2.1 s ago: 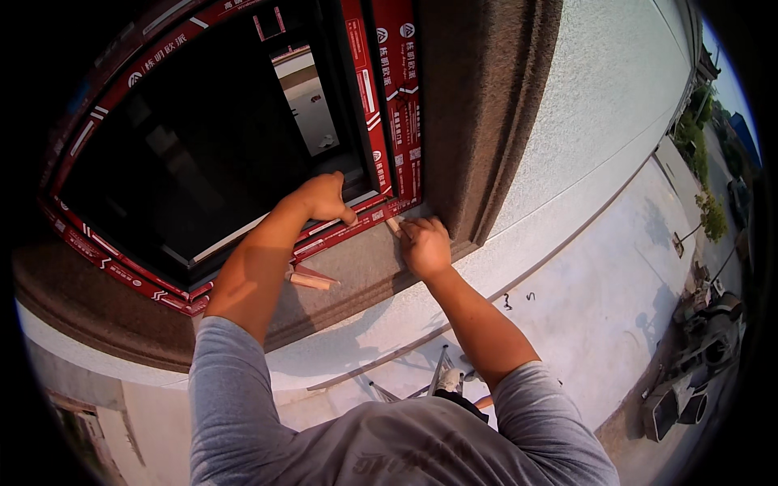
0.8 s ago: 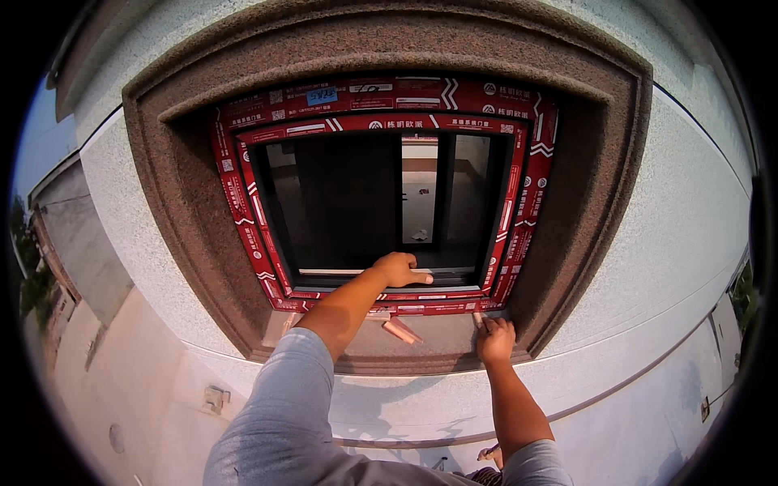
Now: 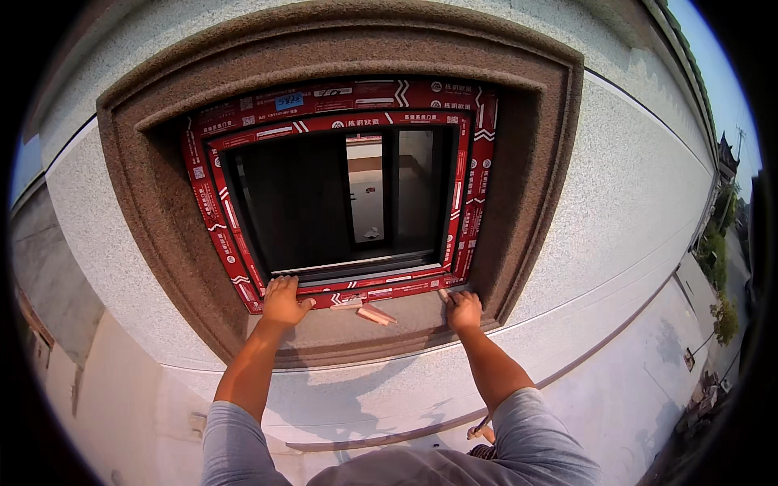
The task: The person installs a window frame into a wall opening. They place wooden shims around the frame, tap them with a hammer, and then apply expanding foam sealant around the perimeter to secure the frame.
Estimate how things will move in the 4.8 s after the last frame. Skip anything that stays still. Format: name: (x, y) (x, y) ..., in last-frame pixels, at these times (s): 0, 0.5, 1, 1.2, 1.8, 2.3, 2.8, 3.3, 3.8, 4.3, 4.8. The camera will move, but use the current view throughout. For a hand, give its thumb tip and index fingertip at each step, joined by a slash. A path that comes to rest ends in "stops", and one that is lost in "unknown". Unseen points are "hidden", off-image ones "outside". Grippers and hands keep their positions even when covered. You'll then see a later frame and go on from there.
hatchet with dark handle: hidden hidden (495, 411) (495, 411) (489, 411) (486, 415) (481, 399) (447, 419) (425, 437) stops
wooden wedge shim: (373, 317) (373, 317) (373, 317) (373, 317) (373, 317) (375, 321) (353, 289) (319, 308) (245, 232) (175, 127) (182, 124)
left hand: (314, 300)/(295, 277) (307, 281)/(296, 271) (361, 321)/(379, 308) (362, 312)/(380, 303) (354, 329)/(370, 317) (363, 320)/(376, 309) (348, 301)/(354, 287) (317, 324)/(314, 301) (253, 250)/(242, 236) (189, 122)/(180, 132) (214, 151)/(195, 156)
right hand: (451, 299)/(452, 295) (479, 350)/(484, 344) (497, 462)/(500, 462) (489, 451)/(492, 452) (482, 427)/(481, 437) (474, 425)/(478, 431) (476, 418)/(480, 423) (452, 435)/(456, 442) (435, 443)/(442, 448) stops

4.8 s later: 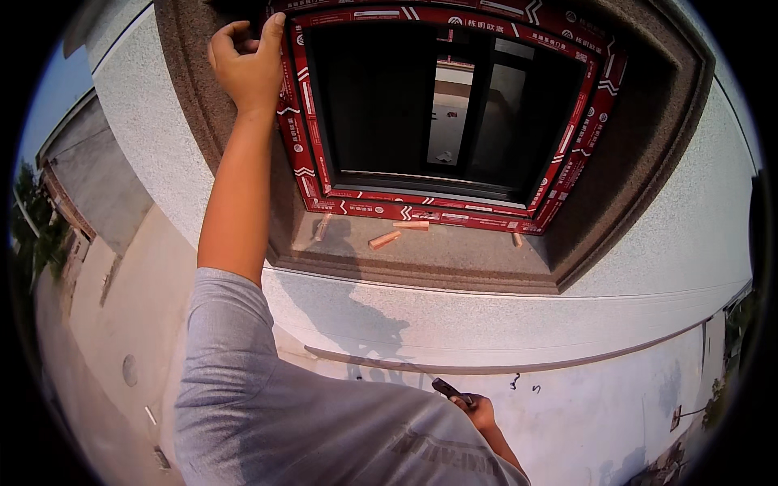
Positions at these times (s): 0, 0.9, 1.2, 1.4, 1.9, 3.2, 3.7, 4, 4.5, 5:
hatchet with dark handle: (453, 392) (474, 396) (487, 402) (497, 406) (523, 388) (629, 136) (632, 100) (601, 103) (311, 50) (324, 18)
wooden wedge shim: (384, 239) (554, 107) (590, 38) (598, 30) hidden (622, 36) (622, 36) (622, 36) hidden hidden
left hand: (290, 26)/(265, 32) (543, 123)/(532, 102) (607, 45)/(591, 37) (623, 42)/(602, 42) (520, 334)/(541, 291) (412, 269)/(408, 241) (414, 270)/(411, 243) (414, 271)/(411, 244) (421, 270)/(418, 244) (422, 270)/(420, 244)
right hand: (453, 399)/(456, 403) (454, 399)/(458, 404) (462, 404)/(464, 410) (468, 408)/(471, 415) (483, 381)/(483, 388) (623, 144)/(593, 144) (622, 90)/(591, 99) (589, 102)/(558, 112) (311, 66)/(353, 59) (301, 36)/(342, 39)

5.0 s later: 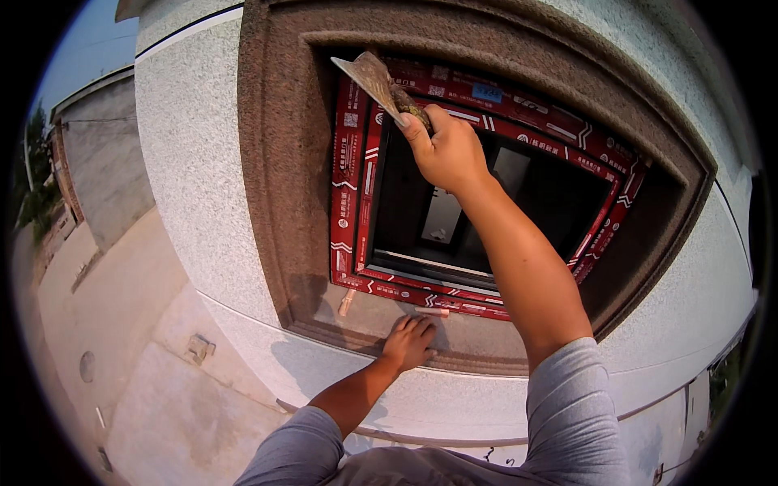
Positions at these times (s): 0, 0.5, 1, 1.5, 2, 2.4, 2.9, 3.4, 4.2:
hatchet with dark handle: (396, 97) (381, 106) (483, 275) (497, 415) (531, 366) (534, 356) (530, 346) (367, 340) (352, 334)
left hand: (432, 351)/(433, 327) (430, 350)/(431, 326) (433, 347)/(431, 324) (432, 319)/(434, 309) (433, 319)/(436, 307) (439, 324)/(440, 312) (438, 325)/(440, 315) (448, 331)/(447, 322) (451, 332)/(448, 323)
right hand: (394, 121)/(420, 130) (391, 122)/(421, 136) (483, 297)/(473, 317) (490, 422)/(486, 437) (521, 382)/(517, 390) (536, 367)/(528, 372) (528, 359)/(525, 367) (391, 347)/(412, 335) (370, 333)/(388, 325)

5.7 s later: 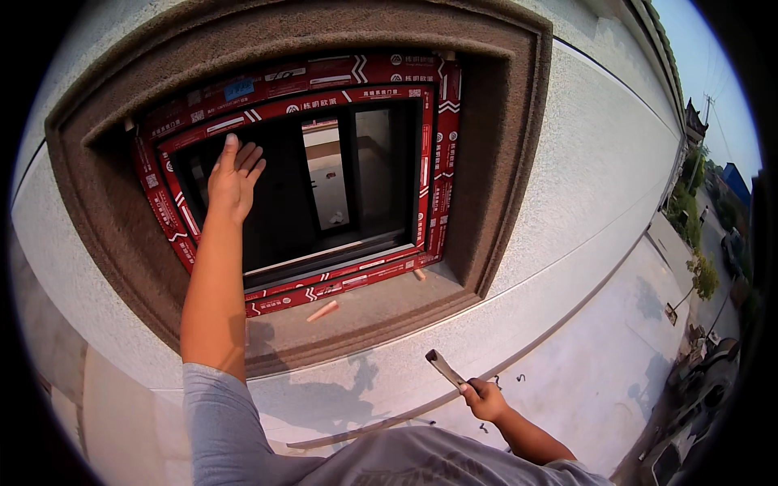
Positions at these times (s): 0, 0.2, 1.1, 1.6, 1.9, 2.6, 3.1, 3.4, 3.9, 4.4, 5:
hatchet with dark handle: (451, 373) (452, 380) (463, 360) (452, 389) (446, 397) (435, 394) (497, 423) (496, 444) (495, 450) (496, 452) (487, 456)
wooden wedge shim: (322, 311) (322, 311) (322, 311) (326, 308) (328, 306) (421, 411) (484, 426) (484, 440) (484, 445) hidden hidden
left hand: (233, 139)/(241, 145) (222, 107)/(231, 116) (234, 123)/(246, 130) (328, 315)/(322, 302) (332, 315)/(327, 306) (421, 426)/(417, 403) (342, 338)/(332, 309) (325, 347)/(325, 305) unknown
right hand: (460, 387)/(465, 395) (464, 395)/(468, 402) (462, 378)/(463, 387) (443, 409)/(454, 413) (442, 416)/(456, 418) (435, 418)/(434, 415) (486, 425)/(486, 428) (489, 442)/(486, 442) (485, 448)/(479, 450) (486, 448)/(484, 449) (495, 444)/(495, 447)

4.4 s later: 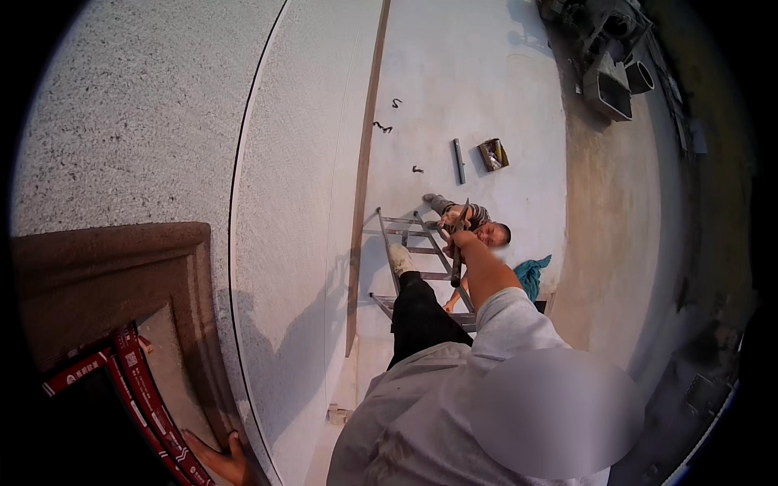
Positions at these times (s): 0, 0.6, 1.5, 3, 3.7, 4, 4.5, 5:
hatchet with dark handle: (459, 233) (456, 242) (412, 234) hidden hidden hidden hidden hidden
right hand: (447, 240)/(446, 242) (450, 228)/(453, 228) (345, 280)/(346, 271) (227, 352)/(179, 354) (223, 341)/(171, 348) (222, 338)/(170, 347) (221, 346)/(170, 355) (236, 372)/(186, 375)

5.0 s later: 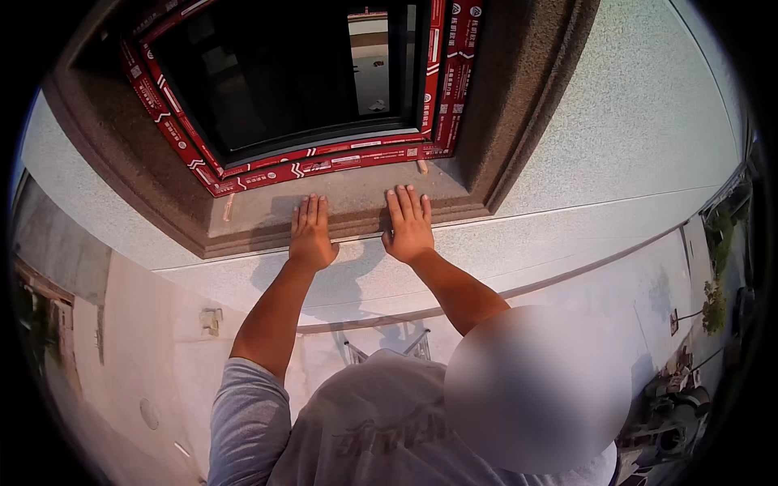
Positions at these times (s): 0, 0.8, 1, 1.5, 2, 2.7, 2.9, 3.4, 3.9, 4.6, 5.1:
yellow expanding foam can: hidden (478, 357) (468, 367) (454, 368) (438, 351) (402, 294) (438, 299) (449, 346) (453, 307) (446, 315) (417, 288)
left hand: (334, 242)/(321, 196) (318, 221)/(312, 186) (315, 222)/(310, 189) (317, 223)/(313, 191) (333, 240)/(321, 202) (388, 320)/(376, 275) (401, 323)/(390, 270) (369, 365)/(351, 295) (332, 298)/(325, 278) (300, 246)/(304, 251) (305, 212)/(309, 214)
right hand: (390, 231)/(393, 190) (466, 391)/(470, 394) (468, 376)/(478, 380) (451, 374)/(464, 377) (450, 357)/(454, 356) (387, 323)/(377, 305) (369, 314)/(362, 292) (347, 305)/(350, 269) (358, 311)/(363, 258) (330, 326)/(320, 255) (313, 308)/(314, 248)

